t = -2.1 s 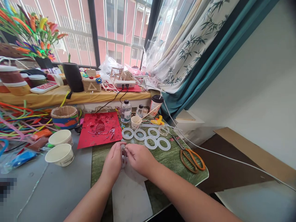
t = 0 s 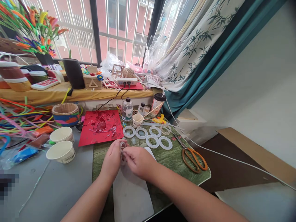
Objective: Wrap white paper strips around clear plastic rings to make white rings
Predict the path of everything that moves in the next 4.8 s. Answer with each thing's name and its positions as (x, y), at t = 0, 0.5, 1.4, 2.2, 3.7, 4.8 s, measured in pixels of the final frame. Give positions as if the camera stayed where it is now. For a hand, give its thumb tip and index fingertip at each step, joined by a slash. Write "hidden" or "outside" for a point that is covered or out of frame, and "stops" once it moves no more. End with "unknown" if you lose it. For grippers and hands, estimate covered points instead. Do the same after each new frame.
clear plastic ring: (123, 153) (122, 153) (121, 151) (121, 154) (129, 149) (133, 149)
small white paper strip: (123, 150) (120, 156) (119, 155) (120, 152) (133, 145) (138, 143)
left hand: (118, 142)/(125, 143) (119, 143)/(126, 144) (117, 142)/(124, 143) (119, 143)/(126, 144) (129, 144)/(130, 140) (133, 152)/(132, 137)
right hand: (124, 157)/(126, 163) (124, 160)/(126, 166) (122, 158)/(125, 164) (124, 159)/(124, 164) (134, 147)/(136, 155) (139, 143)/(138, 151)

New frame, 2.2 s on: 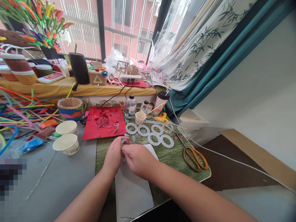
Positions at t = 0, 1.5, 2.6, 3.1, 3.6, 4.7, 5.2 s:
clear plastic ring: (124, 148) (132, 144) (136, 144) (127, 144) (127, 148) (128, 147) (136, 149)
small white paper strip: (123, 147) (136, 140) (141, 139) (133, 139) (128, 141) (131, 147) (140, 143)
left hand: (122, 138)/(129, 139) (132, 138)/(133, 135) (136, 147)/(135, 133) (118, 134)/(130, 132) (126, 137)/(134, 136) (125, 133)/(130, 136) (134, 141)/(137, 145)
right hand: (127, 153)/(127, 158) (137, 142)/(138, 150) (142, 139)/(141, 147) (131, 140)/(130, 148) (130, 141)/(125, 143) (133, 152)/(132, 157) (141, 146)/(138, 150)

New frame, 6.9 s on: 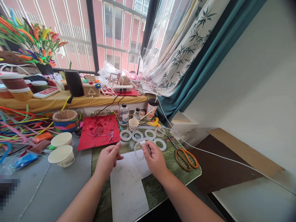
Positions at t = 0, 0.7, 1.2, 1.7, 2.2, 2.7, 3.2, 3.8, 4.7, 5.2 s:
clear plastic ring: (141, 150) (140, 158) (133, 152) (97, 153) (129, 146) (118, 152) (118, 152) (123, 152) (121, 154) (120, 154)
small white paper strip: (142, 143) (142, 148) (141, 140) (107, 141) (138, 138) (127, 146) (119, 146) (125, 147) (121, 150) (121, 151)
left hand: (123, 144)/(124, 146) (107, 136)/(120, 133) (97, 137)/(117, 132) (102, 143)/(117, 136) (105, 139)/(115, 140) (106, 143)/(120, 137) (115, 144)/(119, 140) (118, 144)/(123, 142) (118, 143)/(125, 144) (118, 143)/(124, 146)
right hand: (143, 145)/(142, 148) (142, 150)/(141, 153) (140, 139)/(139, 144) (107, 139)/(104, 142) (139, 139)/(136, 144) (127, 148)/(121, 149) (118, 145)/(117, 152) (123, 150)/(121, 156) (122, 155)/(121, 161) (123, 158)/(122, 163)

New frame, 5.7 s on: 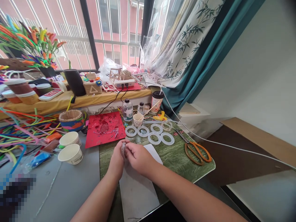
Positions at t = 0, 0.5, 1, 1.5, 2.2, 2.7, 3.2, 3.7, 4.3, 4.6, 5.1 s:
clear plastic ring: (124, 152) (125, 151) (128, 149) (128, 150) (128, 151) (130, 149) (127, 150) (126, 150) (129, 148) stops
small white paper strip: (124, 146) (125, 145) (128, 143) (129, 146) (129, 144) (130, 142) (127, 145) (125, 144) (129, 143) stops
right hand: (127, 149)/(126, 155) (126, 149)/(127, 156) (129, 144)/(128, 151) (130, 149)/(131, 157) (129, 152)/(130, 158) (129, 150)/(130, 156) (129, 149)/(129, 155) (125, 146)/(125, 153) (126, 143)/(126, 147) (125, 143)/(124, 148) (126, 144)/(126, 151)

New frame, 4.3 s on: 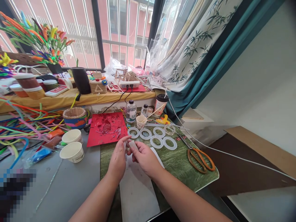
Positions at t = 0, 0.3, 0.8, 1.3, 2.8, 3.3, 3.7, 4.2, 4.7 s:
small white paper strip: (132, 144) (130, 143) (130, 143) (129, 144) (131, 144) (135, 144) (130, 147) (133, 148) (132, 154)
right hand: (129, 145)/(128, 149) (129, 145)/(127, 150) (130, 146)/(129, 152) (130, 146)/(129, 154) (132, 150)/(130, 154) (133, 146)/(135, 156) (129, 151)/(130, 159) (131, 150)/(132, 158) (133, 159)/(133, 164)

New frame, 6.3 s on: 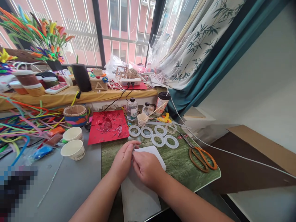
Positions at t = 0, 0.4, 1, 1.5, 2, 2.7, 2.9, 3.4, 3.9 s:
small white paper strip: (134, 152) (134, 153) (134, 152) (132, 153) (137, 142) (132, 146) (133, 145) (130, 153) (129, 153)
left hand: (132, 144)/(139, 144) (132, 145)/(139, 144) (130, 144)/(137, 141) (129, 143)/(136, 141) (128, 140)/(135, 139) (128, 141)/(136, 141) stops
right hand: (134, 158)/(134, 164) (134, 158)/(135, 165) (133, 155)/(135, 162) (132, 155)/(135, 163) (137, 144)/(136, 152) (134, 152)/(136, 159) (132, 153)/(133, 160) (132, 156)/(133, 162) (132, 157)/(134, 163)

